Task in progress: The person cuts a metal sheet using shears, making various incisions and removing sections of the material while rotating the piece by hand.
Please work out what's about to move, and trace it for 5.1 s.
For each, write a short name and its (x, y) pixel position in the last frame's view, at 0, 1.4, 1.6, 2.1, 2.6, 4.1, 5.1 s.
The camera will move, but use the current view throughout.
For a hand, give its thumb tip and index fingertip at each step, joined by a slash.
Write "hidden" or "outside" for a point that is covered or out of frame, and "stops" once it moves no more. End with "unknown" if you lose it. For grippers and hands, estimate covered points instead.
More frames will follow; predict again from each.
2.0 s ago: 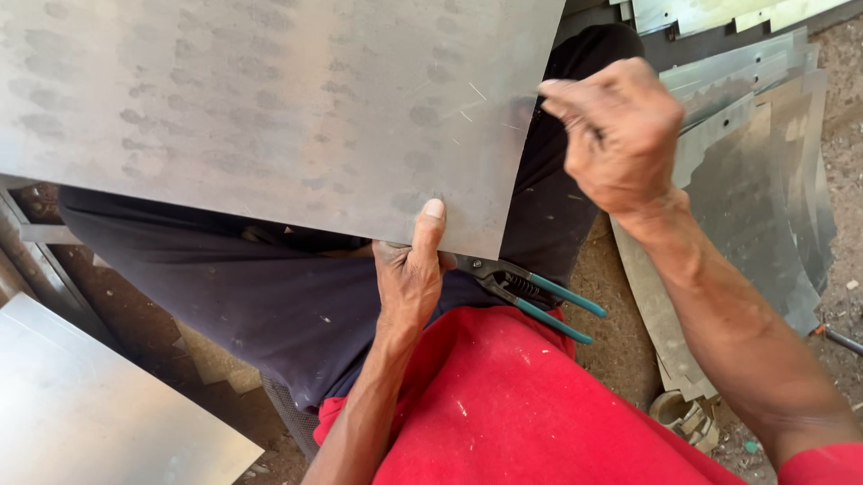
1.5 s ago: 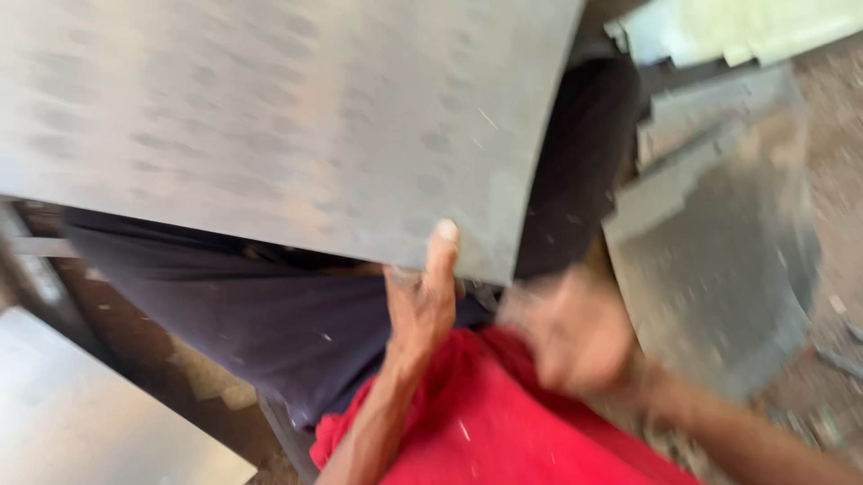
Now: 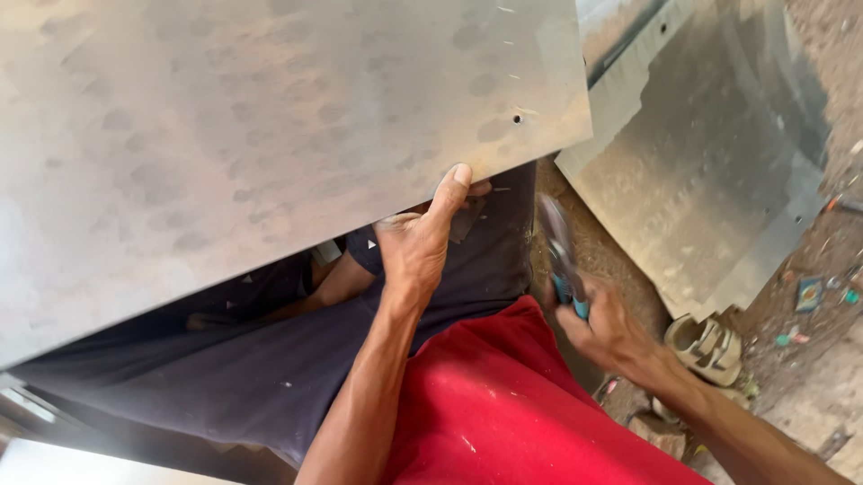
smudged metal sheet: (270, 128) (182, 261) (173, 288) (176, 295) (202, 285) (63, 385) (251, 144)
teal-handled tin snips: (564, 263) (421, 296) (390, 317) (390, 319) (378, 308) (319, 304) (486, 219)
left hand: (462, 176)/(459, 166) (253, 357)/(254, 353) (254, 376)/(265, 368) (263, 386)/(277, 382) (326, 364)/(337, 365) (151, 470)/(148, 434) (420, 157)/(423, 150)
right hand: (564, 317)/(551, 299) (495, 339)/(447, 309) (460, 358)/(411, 323) (446, 346)/(439, 337) (435, 330)/(435, 320) (393, 308)/(372, 302) (493, 306)/(458, 270)

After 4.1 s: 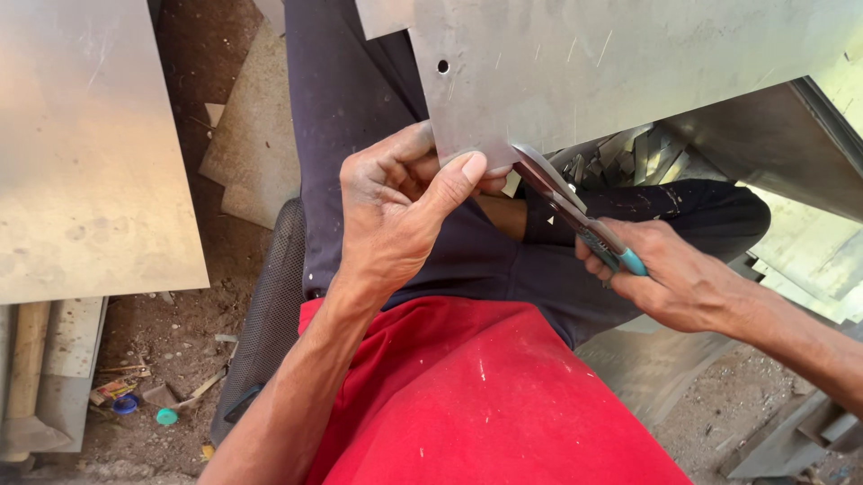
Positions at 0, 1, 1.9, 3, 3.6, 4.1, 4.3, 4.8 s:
smudged metal sheet: (593, 61) (676, 95) (633, 86) (531, 82) (503, 80) (481, 78) (493, 77) (497, 90)
teal-handled tin snips: (577, 216) (602, 307) (608, 289) (616, 230) (599, 227) (564, 228) (594, 227) (589, 233)
left hand: (476, 162)/(488, 140) (712, 228)/(710, 227) (681, 233)/(675, 227) (546, 173)/(546, 152) (532, 164)/(534, 150) (525, 162)/(525, 158) (520, 162)/(522, 160) (516, 166)/(515, 165)
right hand: (614, 278)/(588, 256) (616, 350)/(601, 303) (603, 315)/(595, 307) (649, 300)/(618, 266) (616, 289)/(601, 266) (578, 283)/(570, 270) (626, 283)/(605, 255) (616, 283)/(603, 271)

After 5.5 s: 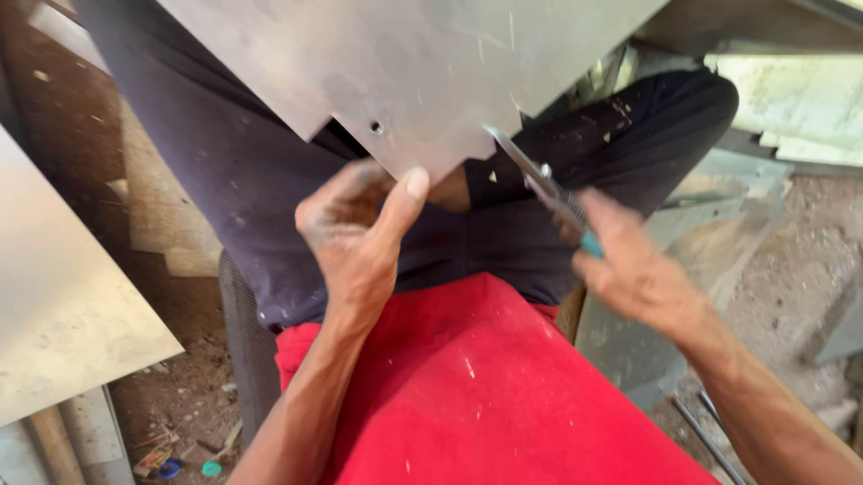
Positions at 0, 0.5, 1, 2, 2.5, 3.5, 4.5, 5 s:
smudged metal sheet: (405, 61) (419, 61) outside (786, 76) outside (816, 122) stops
teal-handled tin snips: (546, 193) (488, 227) (540, 302) stops
small dark metal marking gauge: (574, 228) (574, 228) (574, 228) (574, 228) (574, 228) (574, 228) (707, 239) (798, 247)
left hand: (422, 172)/(419, 163) (425, 179)/(414, 166) (319, 143)/(348, 148) (665, 214)/(647, 229) outside outside (746, 144)/(830, 149) (742, 151)/(821, 152)
right hand: (562, 260)/(548, 234) (512, 282)/(513, 274) (582, 338)/(591, 305) (800, 297)/(779, 286) outside (679, 225)/(685, 199) (823, 238)/(818, 226) (818, 243)/(821, 234)

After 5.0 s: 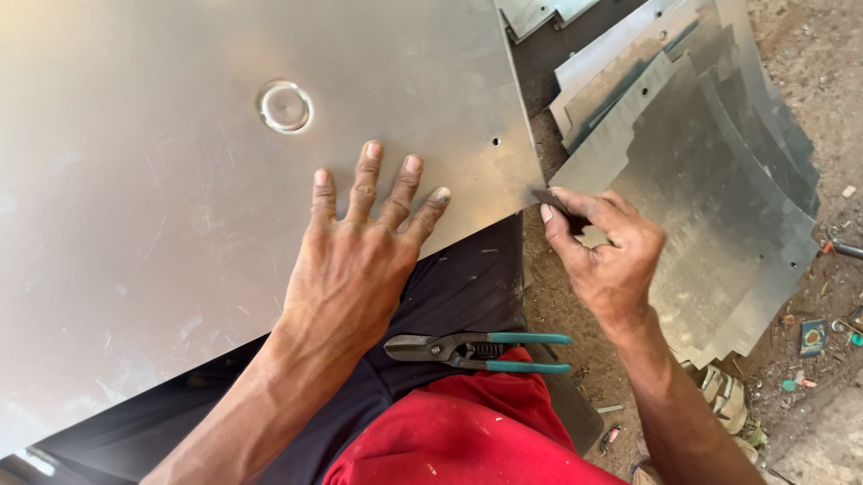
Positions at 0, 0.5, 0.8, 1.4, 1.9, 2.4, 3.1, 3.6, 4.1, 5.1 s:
metal sheet with round dimple: (229, 162) (233, 185) (212, 238) (146, 357) (118, 412) (139, 292) (207, 237) (209, 239) (211, 225) (162, 195)
teal-handled tin snips: (469, 352) (469, 352) (469, 352) (500, 318) (404, 316) (463, 262) (456, 276) (451, 254) (433, 242) (526, 227)
small dark metal marking gauge: (556, 205) (533, 218) (456, 300) (456, 300) hidden hidden hidden hidden hidden hidden
left hand: (388, 251)/(442, 187) (421, 296)/(464, 238) (415, 235)/(423, 228) (249, 410)/(246, 398) (267, 435)/(282, 421) (296, 307)/(307, 294) (357, 234)/(364, 224) (364, 243)/(365, 238) (371, 254)/(371, 250) (344, 216)/(344, 212)
right hand: (546, 211)/(547, 194) (552, 223)/(554, 204) (499, 315)/(499, 261) (542, 346)/(525, 331) (469, 352)/(434, 338) (503, 348)/(463, 316) (468, 352)/(427, 307) (458, 335)/(440, 321) (427, 312)/(412, 299) (513, 292)/(502, 286)

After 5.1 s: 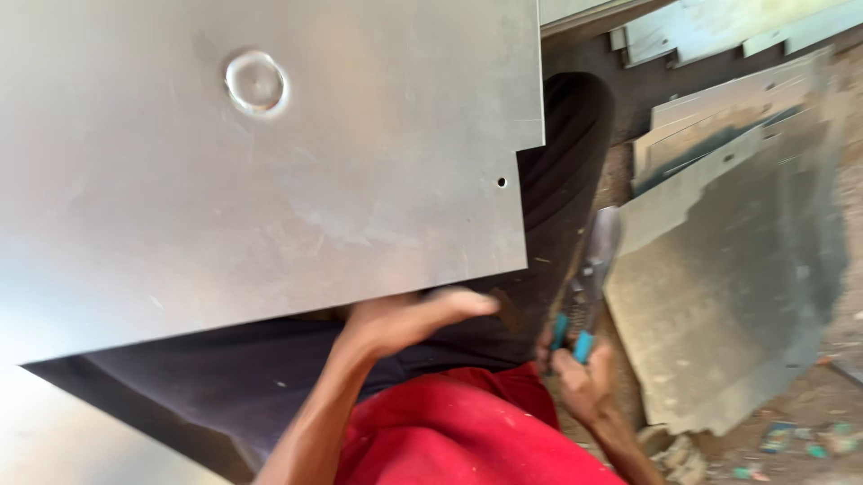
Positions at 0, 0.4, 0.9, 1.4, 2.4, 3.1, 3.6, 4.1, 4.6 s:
metal sheet with round dimple: (256, 162) (285, 136) (337, 144) (243, 228) (206, 305) (161, 293) (238, 225) (249, 236) (245, 262)
teal-handled tin snips: (587, 290) (516, 274) (537, 268) (570, 356) (438, 338) (513, 314) (486, 307) (523, 320) (481, 309)
left hand: (442, 248)/(438, 237) (517, 191)/(501, 180) (548, 198)/(534, 185) (417, 291)/(415, 269) (307, 407)/(292, 378) (294, 355)/(308, 339) (424, 255)/(433, 242) (188, 351)/(217, 376) (350, 301)/(354, 284)
right hand: (556, 352)/(545, 341) (499, 369)/(471, 331) (510, 360)/(498, 349) (589, 416)/(558, 378) (493, 387)/(482, 368) (546, 396)/(517, 362) (493, 390)/(477, 364) (532, 401)/(505, 363) (532, 371)/(511, 340)

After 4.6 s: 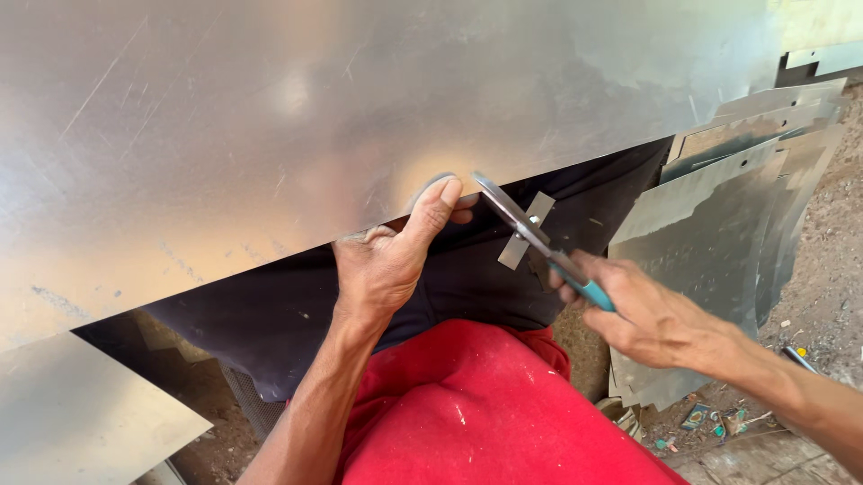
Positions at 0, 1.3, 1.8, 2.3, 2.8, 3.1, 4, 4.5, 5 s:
metal sheet with round dimple: (337, 115) (309, 93) (310, 123) (144, 228) (113, 285) (168, 214) (221, 215) (211, 238) (268, 149)
teal-handled tin snips: (542, 245) (619, 251) (642, 262) (413, 333) (369, 328) (465, 277) (579, 287) (537, 345) (537, 345)
small dark metal marking gauge: hidden (561, 258) hidden hidden hidden hidden hidden (599, 242) (582, 237)
left hand: (449, 191)/(449, 177) (601, 163)/(572, 143) outside/(16, 308) (256, 276)/(256, 247) (222, 338)/(237, 304) (342, 258)/(350, 240) (456, 169)/(498, 148) (337, 336)/(314, 310) (341, 301)/(340, 295)
right hand: (590, 314)/(564, 283) (607, 306)/(597, 291) (609, 299)/(597, 282) (534, 338)/(482, 301) (517, 297)/(503, 277) (576, 304)/(545, 271) (615, 319)/(625, 305) (565, 268)/(598, 245) (578, 255)/(590, 231)

